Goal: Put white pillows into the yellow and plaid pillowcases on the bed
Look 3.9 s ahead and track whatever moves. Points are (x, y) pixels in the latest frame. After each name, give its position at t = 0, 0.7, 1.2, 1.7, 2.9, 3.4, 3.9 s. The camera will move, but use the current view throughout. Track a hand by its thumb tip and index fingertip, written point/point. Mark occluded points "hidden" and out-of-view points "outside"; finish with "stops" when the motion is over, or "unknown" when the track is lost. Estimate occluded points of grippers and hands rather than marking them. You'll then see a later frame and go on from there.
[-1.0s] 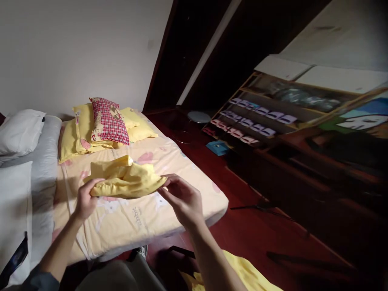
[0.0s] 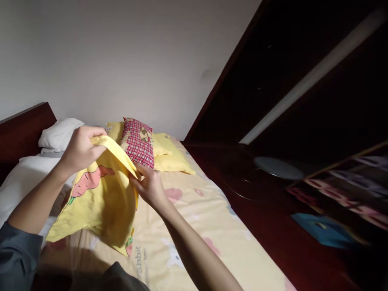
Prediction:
yellow rabbit-print pillowcase: (103, 198) (87, 179) (111, 197) (131, 211) (132, 196) (133, 228) (133, 233)
left hand: (102, 143)/(105, 149) (17, 122)/(22, 122) unknown
right hand: (131, 178)/(127, 176) (180, 186)/(175, 183) unknown

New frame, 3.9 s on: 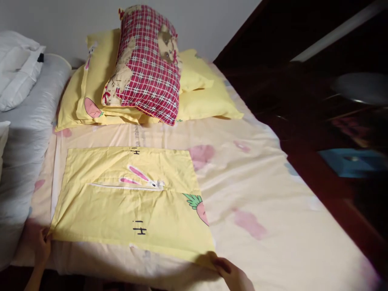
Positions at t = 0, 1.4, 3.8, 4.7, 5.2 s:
left hand: (50, 230)/(45, 228) (77, 203)/(77, 193) (89, 187)/(88, 176) (97, 193)/(100, 183) (97, 191)/(99, 182)
right hand: (216, 262)/(214, 260) (174, 212)/(175, 198) (149, 191)/(148, 179) (164, 200)/(163, 188) (158, 198)/(156, 186)

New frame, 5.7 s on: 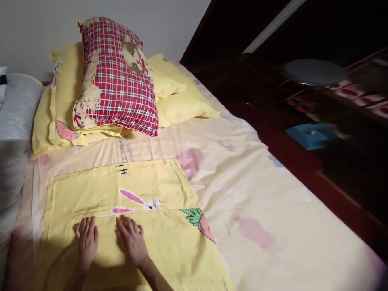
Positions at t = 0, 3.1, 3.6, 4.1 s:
left hand: (95, 227)/(95, 215) outside unknown

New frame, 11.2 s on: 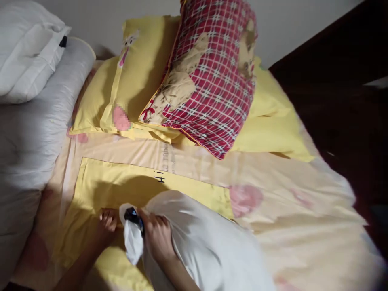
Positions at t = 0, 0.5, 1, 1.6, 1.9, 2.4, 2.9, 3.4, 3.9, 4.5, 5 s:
yellow rabbit-print pillowcase: (115, 212) (128, 214) (127, 218) (117, 207) (110, 208) (117, 204) (116, 206) (114, 208) (108, 206) (114, 203) hidden
white pillow with dark label: (206, 247) (214, 248) (220, 247) (227, 245) (227, 245) (219, 252) (226, 262) (219, 263) (223, 262) (199, 255) (201, 246)
left hand: (115, 224)/(120, 219) (111, 223)/(112, 229) (109, 230)/(113, 221) (112, 220)/(118, 208) (118, 252)/(120, 255) (119, 246)/(124, 247) unknown
right hand: (149, 223)/(138, 208) (170, 247)/(157, 241) unknown

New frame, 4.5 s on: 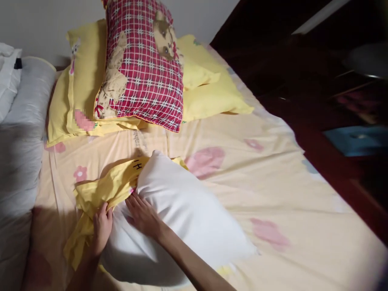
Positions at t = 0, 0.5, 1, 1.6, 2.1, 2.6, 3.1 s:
yellow rabbit-print pillowcase: (100, 200) hidden hidden (85, 234) (91, 248) (85, 257) (88, 268)
white pillow with dark label: (173, 222) (177, 215) (172, 218) (169, 239) (177, 244) (172, 278) (159, 284)
right hand: (128, 217)/(124, 199) (140, 248)/(121, 242) (135, 245)/(116, 244) (113, 268)/(103, 255) (119, 267)/(113, 261) (176, 278)/(170, 244) (156, 272)/(150, 240)

